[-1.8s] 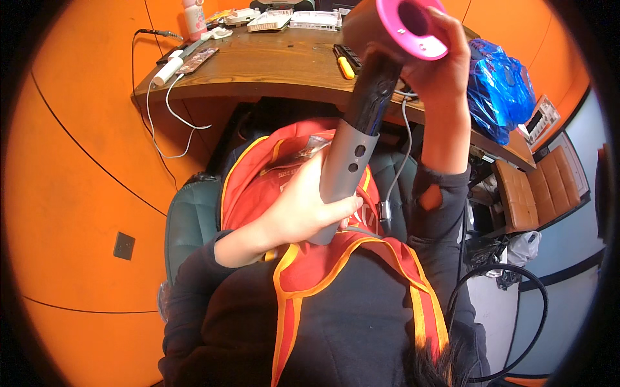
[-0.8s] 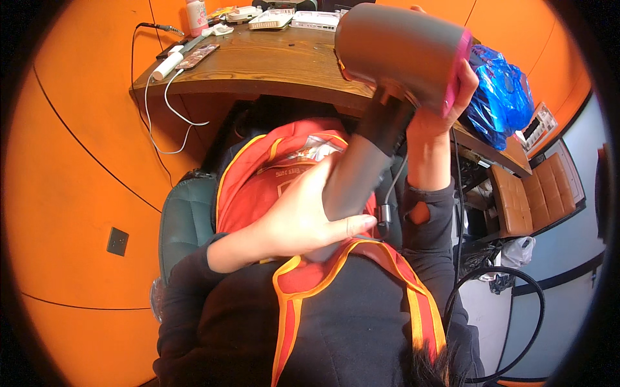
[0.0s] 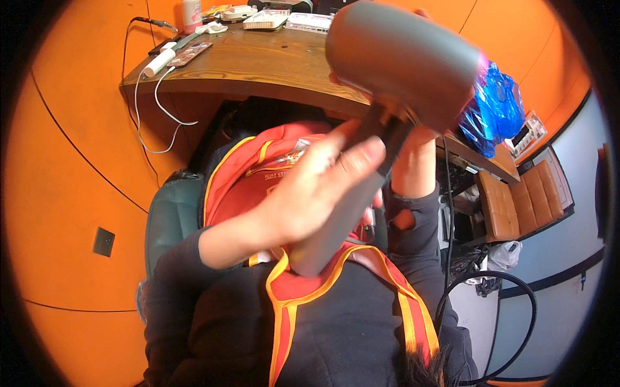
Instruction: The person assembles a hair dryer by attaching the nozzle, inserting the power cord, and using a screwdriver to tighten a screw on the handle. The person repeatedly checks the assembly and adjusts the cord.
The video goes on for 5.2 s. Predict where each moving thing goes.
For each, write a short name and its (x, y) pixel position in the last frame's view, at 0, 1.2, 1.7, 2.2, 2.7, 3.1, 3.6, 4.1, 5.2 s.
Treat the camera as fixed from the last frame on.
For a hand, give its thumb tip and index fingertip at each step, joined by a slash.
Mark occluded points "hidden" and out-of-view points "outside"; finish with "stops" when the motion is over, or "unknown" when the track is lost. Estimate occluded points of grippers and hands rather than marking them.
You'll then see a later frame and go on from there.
gray and pink hair dryer: (387, 126) (171, 80) (131, 93) (145, 65) (158, 66) (288, 71) (294, 84) (311, 84) (338, 84)
gray handle sleeve: (339, 215) (245, 128) (197, 132) (205, 120) (208, 141) (271, 172) (282, 176) (293, 173) (302, 212)
left hand: (375, 145)/(380, 151) (202, 68)/(204, 55) (140, 71)/(158, 69) (142, 73)/(179, 66) (196, 89)/(202, 73) (297, 145)/(311, 121) (316, 145)/(304, 122) (335, 147)/(321, 123) (342, 197)/(333, 170)
right hand: (456, 60)/(411, 23) (263, 169)/(271, 114) (261, 198)/(275, 191) (270, 186)/(271, 190) (285, 146)/(267, 150) (376, 3)/outside (343, 13)/(318, 8) (365, 16)/(339, 8) outside

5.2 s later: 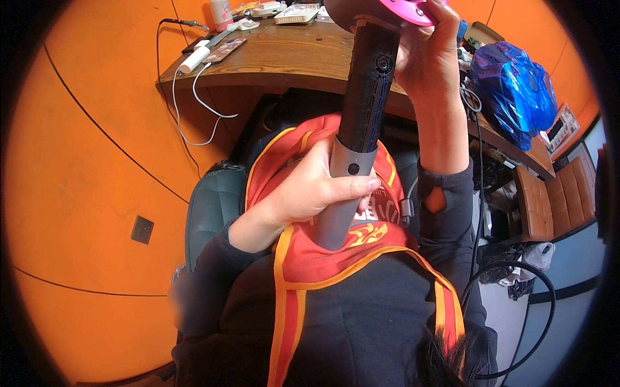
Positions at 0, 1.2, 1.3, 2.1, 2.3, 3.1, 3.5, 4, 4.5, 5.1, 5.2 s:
gray and pink hair dryer: (372, 73) (383, 69) (383, 69) (383, 74) (380, 74) (371, 85) (363, 90) (356, 91) (353, 61) (361, 47) (362, 48)
gray handle sleeve: (342, 196) (348, 201) (348, 201) (347, 202) (346, 201) (348, 199) (347, 195) (344, 180) (348, 128) (365, 78) (370, 79)
left hand: (380, 182)/(372, 156) (381, 192)/(375, 154) (382, 193)/(376, 154) (381, 193)/(375, 157) (380, 189)/(374, 158) (341, 153)/(374, 158) (317, 135)/(371, 151) (312, 103)/(369, 140) (339, 47)/(367, 83) (347, 23)/(378, 54) (346, 28)/(377, 51)
right hand: outside outside outside outside outside (426, 4)/outside (414, 17)/(374, 7) (422, 25)/(368, 7) (378, 3)/(347, 12) (387, 13)/(355, 32) (387, 17)/(353, 36)

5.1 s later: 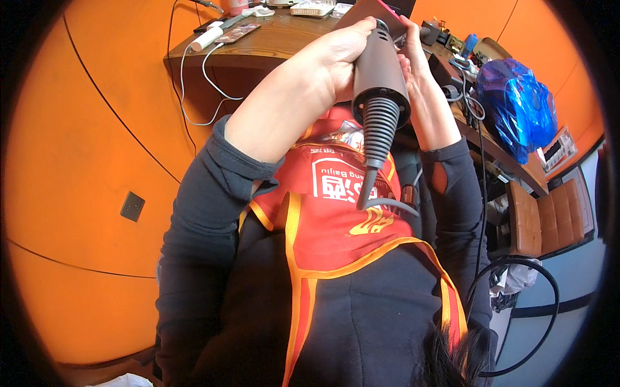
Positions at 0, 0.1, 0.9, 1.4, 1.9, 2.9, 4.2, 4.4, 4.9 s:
gray and pink hair dryer: (378, 44) (378, 44) (366, 47) (364, 44) (363, 44) (361, 46) (359, 59) (360, 60) (362, 52)
gray handle sleeve: (379, 73) (383, 74) (380, 64) (376, 56) (372, 54) (361, 78) (371, 106) (374, 108) (372, 102)
left hand: (369, 18)/(395, 51) (367, 23)/(393, 48) (352, 32)/(384, 38) (352, 30)/(386, 38) (353, 30)/(386, 38) (348, 40)/(372, 52) (352, 47)/(369, 74) (352, 49)/(371, 75) (348, 41)/(376, 68)
right hand: (407, 15)/(373, 29) (407, 18)/(371, 32) (412, 36)/(373, 57) (415, 42)/(376, 63) (407, 42)/(370, 61) (389, 21)/(355, 39) (351, 16)/(348, 38) (355, 15)/(351, 38) (375, 9)/(349, 27)

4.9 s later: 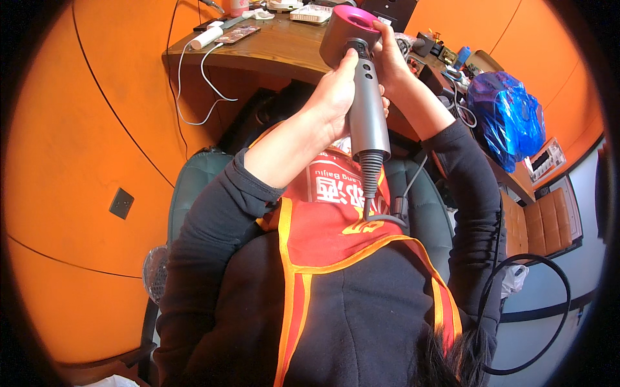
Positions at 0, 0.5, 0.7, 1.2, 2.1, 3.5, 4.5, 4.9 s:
gray and pink hair dryer: (360, 60) (358, 67) (351, 70) (351, 70) (362, 82) (361, 62) (366, 35) (311, 26)
gray handle sleeve: (367, 108) (360, 109) (355, 107) (356, 108) (354, 165) (347, 146) (362, 145) (357, 104)
left hand: (348, 49)/(374, 76) (344, 55)/(370, 79) (341, 57)/(364, 78) (338, 60)/(362, 80) (345, 72)/(371, 94) (375, 151)/(367, 150) (352, 150)/(354, 153) (298, 9)/(322, 23)
right hand: (376, 20)/(348, 35) (376, 30)/(347, 52) (367, 34)/(339, 59) (365, 34)/(341, 58) outside (400, 2)/(371, 8) (387, 2)/(368, 9) outside/(319, 7)

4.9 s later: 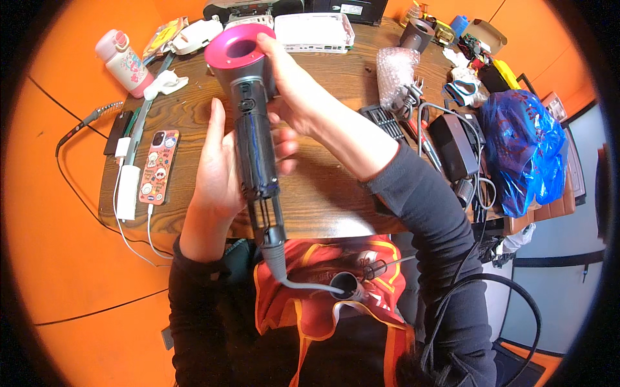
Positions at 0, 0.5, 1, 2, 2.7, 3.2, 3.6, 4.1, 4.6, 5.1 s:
gray and pink hair dryer: (254, 131) (266, 72) (278, 82) (283, 75) (284, 82) (256, 84) (252, 92) (262, 92) (266, 97) (263, 106)
yellow-handled screwdriver: (381, 171) (381, 171) (381, 171) (381, 171) (381, 171) (381, 171) (381, 171) (369, 170) (385, 153) (358, 160)
left hand: (216, 110)/(272, 123) (232, 49)/(267, 54) (267, 67)/(289, 68) (277, 66)/(281, 58) (296, 79)/(275, 76) (263, 95)/(254, 65) (259, 100)/(252, 75) (276, 98)/(267, 81) (276, 100)/(274, 87) (260, 106)/(265, 91)
right hand: (267, 36)/(249, 55) (339, 143)/(325, 148) (349, 166)/(334, 141) (355, 134)/(336, 134) (345, 147)/(336, 131) (354, 142)/(351, 120) (430, 149)/(431, 143) (372, 192)/(382, 179) (389, 169)/(394, 154) (377, 186)/(375, 157)

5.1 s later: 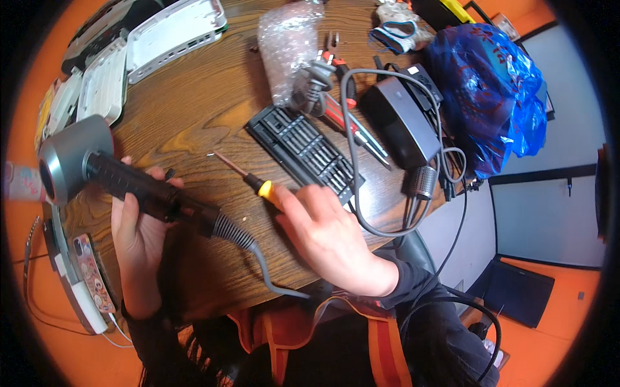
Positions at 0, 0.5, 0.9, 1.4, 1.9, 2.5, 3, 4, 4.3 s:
gray and pink hair dryer: (131, 184) (134, 181) (139, 176) (141, 179) (144, 176) (143, 177) (142, 178) (143, 176) (117, 197)
yellow-handled screwdriver: (269, 192) (251, 235) stops
slim gray precision screwdriver: (371, 146) (335, 163) (300, 180) (250, 205) (249, 205) (245, 205) (251, 206) (243, 202) (252, 224)
left hand: (124, 193)/(128, 156) (131, 190)/(135, 154) (143, 182)/(151, 146) (145, 178)/(152, 153) (146, 177)/(154, 154) (144, 176)/(157, 153) (143, 179)/(151, 152) (140, 181)/(155, 157) (129, 210)/(137, 172)
right hand: (306, 217)/(290, 184) (371, 144)/(371, 136) (422, 192)/(420, 173) (292, 216)/(278, 193) (291, 216)/(272, 190) (287, 220)/(270, 192) (289, 226)/(272, 197) (292, 213)/(265, 208) (276, 235)/(264, 201)

